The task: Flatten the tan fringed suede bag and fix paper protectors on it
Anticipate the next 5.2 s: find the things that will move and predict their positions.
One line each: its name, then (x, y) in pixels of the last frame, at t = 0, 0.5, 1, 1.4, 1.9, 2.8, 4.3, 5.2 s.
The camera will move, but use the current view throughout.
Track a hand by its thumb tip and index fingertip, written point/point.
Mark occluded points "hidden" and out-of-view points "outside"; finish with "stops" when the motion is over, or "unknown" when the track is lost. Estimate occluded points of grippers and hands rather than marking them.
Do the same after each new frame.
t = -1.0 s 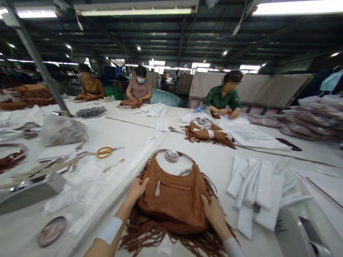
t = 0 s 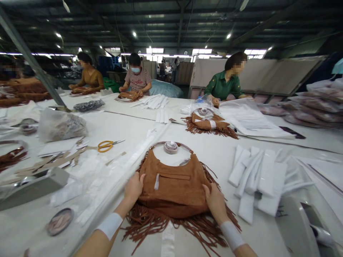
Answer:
left hand: (144, 174)/(140, 178) (142, 175)/(139, 180) (169, 218)/(167, 205) (162, 229)/(159, 225) (157, 221)/(157, 222) (156, 220)/(155, 221) (161, 207)/(178, 203) (156, 222)/(166, 217)
right hand: (205, 185)/(207, 189) (204, 185)/(207, 188) (208, 189)/(210, 190) (178, 231)/(178, 228) (194, 224)/(189, 225) (178, 224)/(174, 227) (183, 245)/(179, 234) (201, 233)/(208, 239)

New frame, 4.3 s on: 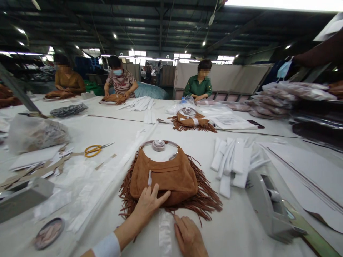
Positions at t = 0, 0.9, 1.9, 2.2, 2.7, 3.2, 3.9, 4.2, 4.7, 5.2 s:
left hand: (155, 197)/(170, 190) (152, 211)/(161, 204) (169, 210)/(169, 186) (166, 197)/(165, 190) (162, 189)/(161, 192) (162, 194)/(161, 188) (161, 203)/(158, 195) (160, 199)/(157, 193) (170, 204)/(171, 188) (169, 204)/(165, 196)
right hand: (177, 224)/(173, 216) (191, 212)/(197, 216) (184, 206)/(187, 191) (176, 197)/(174, 187) (174, 191)/(178, 190) (178, 196)/(176, 186) (172, 196)/(175, 194) (179, 199)/(180, 186) (178, 200)/(177, 190) (173, 200)/(176, 193)

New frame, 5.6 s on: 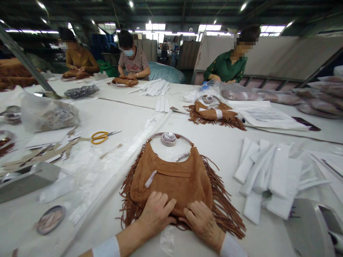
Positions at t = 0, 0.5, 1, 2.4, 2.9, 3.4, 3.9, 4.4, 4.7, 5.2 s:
tan fringed suede bag: (171, 181) (171, 183) (171, 183) (172, 185) (171, 185) (170, 185) (169, 186) (167, 192) stops
left hand: (176, 218)/(173, 205) (177, 208)/(171, 208) (157, 211)/(157, 197) (170, 210)/(174, 203) (170, 216)/(169, 216) (168, 210)/(167, 210) (165, 217)/(167, 211) (165, 219)/(169, 217) (166, 219)/(164, 218) (154, 208)/(148, 209)
right hand: (182, 217)/(185, 215) (186, 216)/(191, 211) (189, 207)/(190, 202) (181, 204)/(181, 211) (175, 219)/(178, 220) (174, 227)/(180, 214) (191, 217)/(185, 222) (185, 226)/(176, 220) (185, 220)/(181, 222) (185, 211)/(190, 211)

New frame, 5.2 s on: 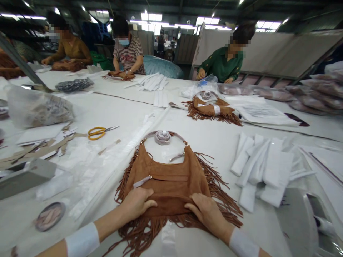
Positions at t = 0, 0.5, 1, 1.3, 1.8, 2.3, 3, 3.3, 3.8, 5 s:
left hand: (156, 202)/(150, 203) (150, 191)/(146, 195) (152, 188)/(146, 192) (155, 198)/(149, 196) (154, 194)/(148, 197) (151, 192)/(147, 193) (157, 204)/(167, 198) (162, 204)/(168, 193) (166, 213)/(169, 195) (147, 198)/(154, 190)
right hand: (186, 204)/(190, 204) (187, 193)/(188, 196) (181, 190)/(186, 196) (175, 204)/(168, 195) (182, 201)/(184, 205) (185, 190)/(188, 199) (188, 196)/(181, 193) (177, 197)/(177, 191) (174, 216)/(175, 213) (194, 198)/(191, 195)

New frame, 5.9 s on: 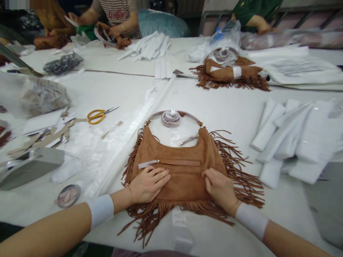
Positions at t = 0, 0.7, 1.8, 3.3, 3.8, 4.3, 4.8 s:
tan fringed suede bag: (178, 171) (177, 175) (176, 175) (178, 173) (173, 179) (178, 174) (179, 175)
white paper protector strip: hidden hidden hidden hidden hidden (280, 121) (260, 125)
left hand: (162, 187)/(170, 177) (180, 196)/(187, 183) (180, 198)/(187, 183) (181, 195)/(182, 183) (180, 195)/(191, 184) (178, 193)/(190, 182) (181, 198)/(188, 182)
right hand: (208, 175)/(204, 179) (210, 177)/(205, 178) (191, 205)/(182, 194) (180, 175)/(173, 163) (213, 168)/(211, 157) (259, 135)/(268, 137) (274, 148)/(274, 139)

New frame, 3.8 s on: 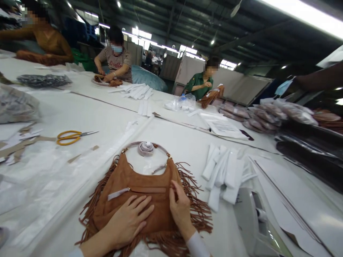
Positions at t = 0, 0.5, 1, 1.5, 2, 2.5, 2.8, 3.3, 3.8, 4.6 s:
tan fringed suede bag: (140, 202) (145, 198) (146, 198) (145, 197) (145, 197) (145, 199) (145, 198) (145, 197) (146, 194) (144, 192)
white paper protector strip: hidden (212, 157) (201, 158) (145, 197) (140, 209) (141, 209) (143, 210) (147, 211) (148, 209) (148, 205)
left hand: (144, 220)/(155, 206) (143, 219)/(155, 205) (145, 221)/(153, 205) (146, 221)/(142, 221) (147, 221)/(143, 214) (146, 215)/(144, 214) (146, 213)/(145, 214) (143, 212)/(146, 212) (144, 207)/(144, 210) (145, 198)/(148, 201)
right hand: (173, 190)/(172, 180) (203, 165)/(208, 168) (207, 173)/(208, 168) (170, 201)/(164, 197) (168, 207)/(161, 205) (168, 204)/(166, 212) (166, 220)/(168, 206) (156, 214)/(156, 211) (156, 208)/(157, 210) (155, 195)/(151, 198)

